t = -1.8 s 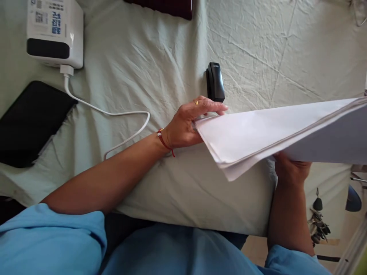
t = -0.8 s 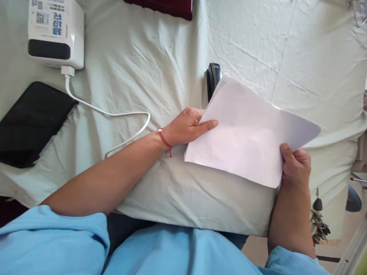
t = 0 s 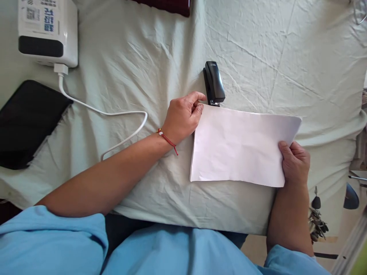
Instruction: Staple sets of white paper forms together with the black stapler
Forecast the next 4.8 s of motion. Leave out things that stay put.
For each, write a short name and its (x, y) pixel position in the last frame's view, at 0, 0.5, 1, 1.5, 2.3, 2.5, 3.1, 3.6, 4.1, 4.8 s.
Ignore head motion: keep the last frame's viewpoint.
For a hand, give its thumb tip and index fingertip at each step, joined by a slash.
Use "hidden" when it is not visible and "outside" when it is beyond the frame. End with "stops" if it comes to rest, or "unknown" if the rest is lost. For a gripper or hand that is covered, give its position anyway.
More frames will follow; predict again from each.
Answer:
stack of white paper forms: (242, 145) (241, 144) (242, 146) (243, 146) (245, 144) (245, 144) (243, 151) (246, 144) (243, 140) (244, 134)
left hand: (201, 108)/(208, 103) (202, 112)/(209, 97) (208, 114)/(224, 103) (203, 105)/(208, 98) (198, 104)/(215, 94) (195, 105)/(212, 97) (204, 106)/(209, 85) (205, 113)/(200, 117) (206, 103)/(201, 104) (210, 103)/(202, 97)
right hand: (277, 140)/(275, 146) (274, 139)/(275, 141) (275, 140)/(274, 142) (277, 140)/(276, 141) (280, 141)/(281, 140) (281, 141)/(281, 139) (278, 145)/(278, 147) (282, 143)/(282, 147) (279, 141)/(280, 146) (282, 147)/(277, 150)

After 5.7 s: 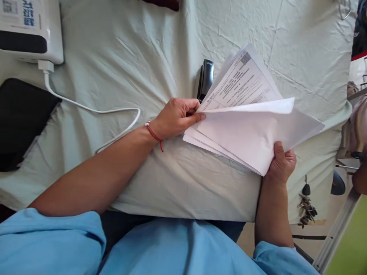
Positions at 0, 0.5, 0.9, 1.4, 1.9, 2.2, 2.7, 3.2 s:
stack of white paper forms: (252, 122) (257, 112) (256, 114) (257, 115) (253, 118) (254, 116) (249, 124) (251, 122)
left hand: (207, 119)/(191, 120) (208, 116)/(193, 120) (208, 121)/(192, 122) (201, 126)/(198, 123) (212, 117)/(189, 121) (214, 115)/(188, 120) (207, 118)/(200, 119) (205, 114)/(197, 121)

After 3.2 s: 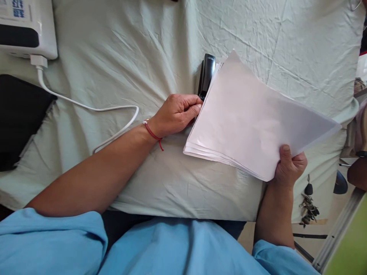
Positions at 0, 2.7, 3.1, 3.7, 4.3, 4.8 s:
stack of white paper forms: (253, 121) (258, 119) (242, 135) (238, 156) (242, 143) (239, 142)
left hand: (206, 112)/(197, 119) (214, 117)/(189, 122) unknown
right hand: (283, 143)/(281, 145) (287, 142)/(287, 159) (276, 142)/(276, 147) (272, 147)/(271, 152) (278, 143)/(277, 146) (275, 142)/(273, 144)

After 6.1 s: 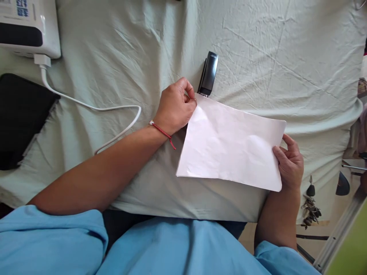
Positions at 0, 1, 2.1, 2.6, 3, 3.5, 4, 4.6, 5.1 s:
stack of white paper forms: (233, 142) (234, 140) (246, 131) (250, 123) (252, 126) (253, 125) (260, 122) (259, 121) (262, 117)
left hand: (195, 102)/(192, 99) (195, 93)/(204, 83) (208, 87)/(200, 91) (211, 109)/(197, 114) (207, 118)/(199, 117) (207, 118)/(197, 119) (206, 126)/(203, 121) (208, 120)/(198, 119) (210, 124)/(203, 122)
right hand: (271, 145)/(279, 135) (273, 143)/(280, 135) (279, 147)/(285, 157) (281, 144)/(283, 144) (279, 142)/(282, 146) (283, 140)/(284, 142) (287, 140)/(286, 144) (287, 139)/(286, 142) (290, 139)/(289, 147)

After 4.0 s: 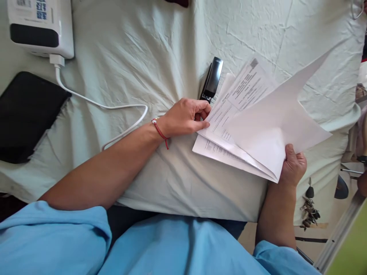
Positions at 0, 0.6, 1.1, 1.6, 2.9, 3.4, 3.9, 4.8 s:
stack of white paper forms: (261, 124) (260, 123) (263, 119) (262, 119) hidden hidden (228, 177) (242, 162)
left hand: (209, 126)/(206, 122) (211, 121)/(201, 120) (212, 124)/(206, 122) (218, 119)/(201, 120) (208, 109)/(211, 108) (216, 105)/(216, 105) (214, 114)/(227, 138) (214, 126)/(218, 131)

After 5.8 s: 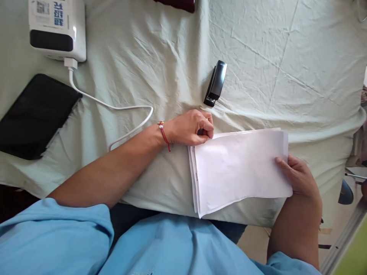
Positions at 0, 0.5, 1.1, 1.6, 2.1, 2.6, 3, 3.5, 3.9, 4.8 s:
stack of white paper forms: (240, 170) (256, 158) (248, 143) (235, 147) (228, 151) (225, 155) (227, 152) (233, 150) (244, 144) (235, 153)
left hand: (204, 137)/(208, 143) (221, 132)/(223, 93) (222, 125)/(218, 114) (223, 119)/(217, 104) (218, 132)/(222, 110) (220, 129)/(223, 116) (217, 117)/(219, 113) (226, 110)/(216, 108) (231, 114)/(205, 120) (211, 107)/(215, 108)
right hand: (271, 159)/(273, 161) (293, 156)/(301, 156) (275, 152)/(283, 151) (263, 157)/(271, 151) (276, 144)/(284, 133) (269, 139)/(270, 144) (266, 148)/(269, 149) (280, 146)/(280, 151) (290, 146)/(289, 147) (286, 145)/(277, 153)

